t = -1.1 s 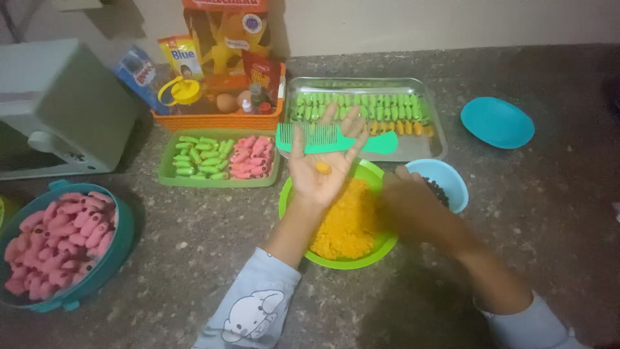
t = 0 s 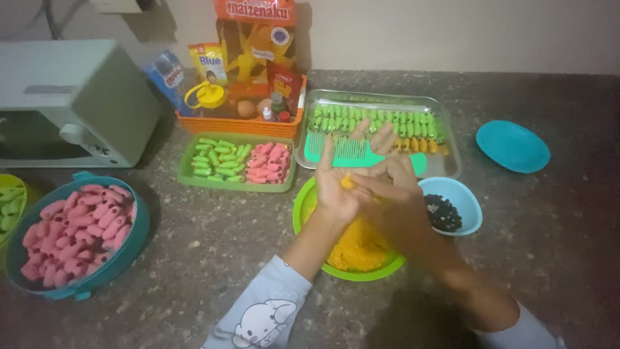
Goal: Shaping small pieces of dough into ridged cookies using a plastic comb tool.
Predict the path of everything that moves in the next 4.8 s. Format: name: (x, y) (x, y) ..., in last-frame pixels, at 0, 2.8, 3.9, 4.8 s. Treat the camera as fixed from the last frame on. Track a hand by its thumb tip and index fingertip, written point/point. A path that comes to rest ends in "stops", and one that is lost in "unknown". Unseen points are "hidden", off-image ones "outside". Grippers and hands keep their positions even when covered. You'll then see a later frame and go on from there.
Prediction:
green plastic comb: (364, 155) (350, 158) (410, 181) (376, 181)
small orange dough piece: (347, 182) hidden hidden (381, 209)
left hand: (326, 138)/(366, 121) (366, 155)/(389, 135) (356, 201)/(336, 136) (348, 163)/(391, 159)
right hand: (353, 190)/(371, 185) (383, 155)/(373, 84) (452, 180)/(420, 112) (378, 142)/(384, 94)

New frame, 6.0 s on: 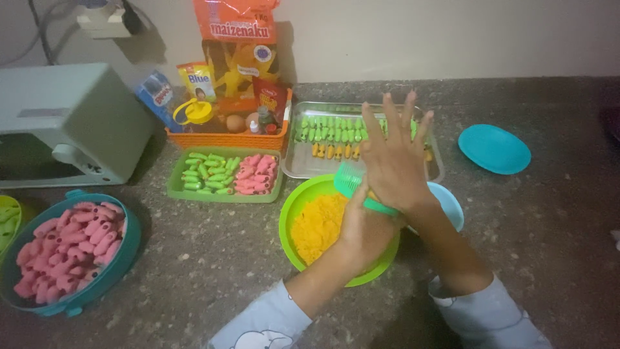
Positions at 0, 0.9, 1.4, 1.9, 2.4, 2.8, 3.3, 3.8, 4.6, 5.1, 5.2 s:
green plastic comb: (380, 204) (384, 199) (344, 172) (355, 186) (378, 199) (382, 193) (373, 190) stops
small orange dough piece: (373, 194) (377, 183) (342, 160) (355, 181) (374, 184) (372, 176) stops
left hand: (370, 171)/(399, 167) (364, 173)/(395, 171) (326, 141)/(350, 147) (348, 154)/(386, 158) (371, 173)/(401, 170) (358, 161)/(391, 155) (354, 160)/(390, 151) (350, 147)/(387, 168) (356, 165)/(377, 189) (356, 160)/(394, 154) (359, 159)/(395, 153)
right hand: (365, 142)/(364, 104) (383, 133)/(372, 101) (336, 169)/(337, 154) (351, 145)/(341, 125) (374, 137)/(368, 121) (400, 133)/(392, 114) (376, 184)/(379, 176) (373, 183)/(379, 173) (366, 184)/(370, 175) (377, 183)/(382, 175) (377, 185)/(382, 178)

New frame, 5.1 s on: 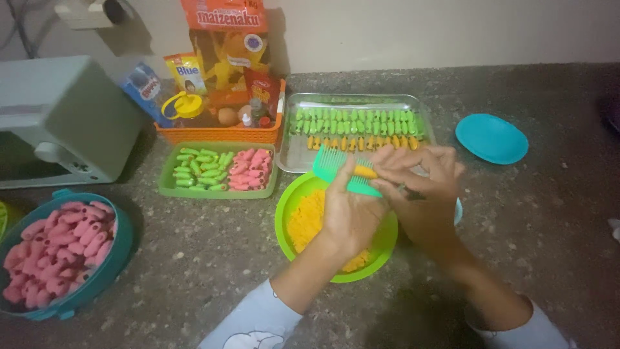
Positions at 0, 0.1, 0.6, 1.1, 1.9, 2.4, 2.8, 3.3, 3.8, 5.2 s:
green plastic comb: (368, 185) (369, 185) (365, 186) (368, 191) (378, 197) (379, 196) (377, 193) (347, 173) stops
small orange dough piece: (365, 172) (366, 172) (354, 171) (358, 174) (370, 180) (374, 179) (373, 178) (336, 159) stops
left hand: (350, 153)/(389, 147) (353, 153)/(390, 146) (346, 155)/(380, 156) (351, 155)/(388, 169) (367, 159)/(393, 171) (373, 156)/(397, 162) (366, 163)/(386, 169) (325, 144)/(354, 146) (319, 142)/(352, 139) (325, 146)/(356, 142)
right hand: (372, 177)/(377, 169) (372, 180)/(377, 172) (435, 172)/(433, 171) (415, 211)/(408, 208) (384, 162)/(384, 158) (378, 168)/(377, 166) (385, 168)/(373, 173) (424, 187)/(420, 182) (423, 216)/(423, 205) (437, 197)/(439, 193)

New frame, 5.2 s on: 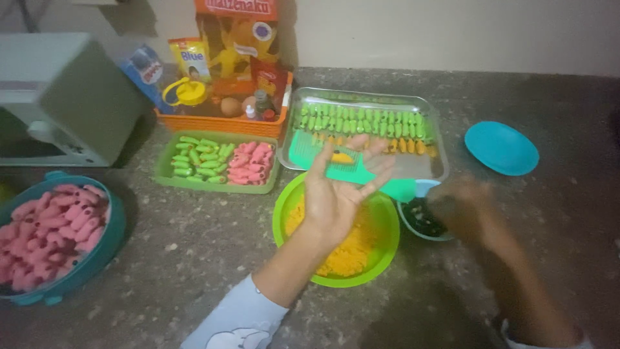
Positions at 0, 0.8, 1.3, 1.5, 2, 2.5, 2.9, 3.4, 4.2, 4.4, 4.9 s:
green plastic comb: (353, 170) (354, 181) (351, 181) (353, 180) (349, 172) (352, 176) (349, 175) (345, 172) (294, 211) (260, 215) (257, 214)
small orange dough piece: (341, 158) (350, 165) (356, 170) (356, 168) (347, 161) (354, 165) (353, 164) (349, 163) (369, 136) (347, 133) (310, 123)
left hand: (329, 144)/(362, 141) (346, 156)/(387, 159) (345, 157)/(377, 143) (342, 156)/(378, 155) (328, 140)/(365, 133) (334, 145)/(372, 142) (326, 138)/(366, 156) (326, 124)/(370, 144) (259, 176)/(307, 180) (230, 185)/(274, 188) (229, 185)/(272, 189)
right hand: (440, 203)/(443, 199) (357, 172)/(360, 177) (359, 170)/(355, 158) (355, 175)/(355, 154) (355, 172)/(358, 149) (350, 165)/(352, 153) (352, 166)/(353, 153) (347, 165)/(348, 151) (373, 144)/(374, 134) (353, 137)/(355, 132) (311, 123)/(309, 122)

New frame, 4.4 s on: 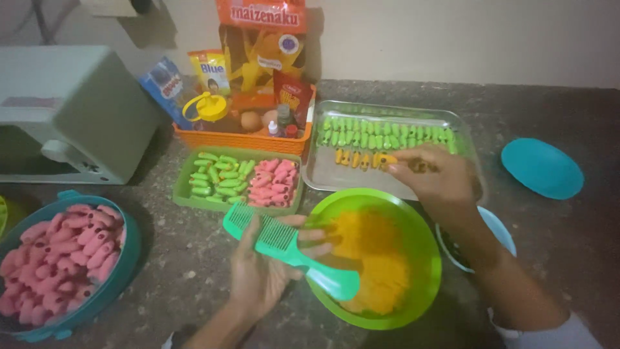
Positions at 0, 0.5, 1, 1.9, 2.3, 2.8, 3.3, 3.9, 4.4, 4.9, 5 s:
green plastic comb: (291, 251) (286, 248) (287, 248) (286, 246) (285, 245) (278, 234) (355, 200) (353, 193) stops
small orange dough piece: (385, 161) (338, 145) (331, 156) stops
left hand: (258, 217)/(306, 221) (255, 214)/(302, 220) (257, 216)/(304, 222) (256, 215)/(303, 220) (255, 214)/(302, 219) (246, 206)/(287, 203) (322, 174)/(360, 169) stops
right hand: (392, 166)/(393, 159) (338, 144)/(336, 143) (337, 150)/(325, 153) (347, 150)/(342, 161) (343, 152)/(348, 156) (405, 225)/(409, 229) (396, 278)/(402, 273) (396, 273)/(401, 275) (405, 279)/(408, 277) (406, 274)/(412, 273) (415, 271)/(419, 267)

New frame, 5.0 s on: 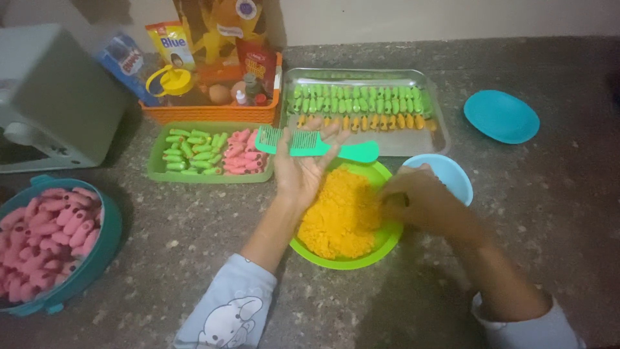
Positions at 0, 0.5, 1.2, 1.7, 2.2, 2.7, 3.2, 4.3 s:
green plastic comb: (317, 145) (344, 155) (337, 153) (334, 151) (337, 152) (333, 150) (336, 150) (329, 146)
small orange dough piece: hidden (328, 177) (322, 172) (318, 166) (325, 173) (329, 173) (330, 178) hidden
left hand: (285, 127)/(318, 120) (317, 137)/(352, 135) (308, 143)/(334, 130) (303, 140)/(331, 125) (313, 141)/(340, 133) (317, 140)/(344, 135) (321, 136)/(349, 127) (316, 134)/(351, 125)
right hand: (382, 211)/(386, 207) (343, 178)/(330, 175) (352, 240)/(359, 232) (351, 222)/(352, 214) (325, 176)/(330, 170) (329, 178)/(325, 158) (340, 177)/(334, 170) (428, 129)/(375, 57)

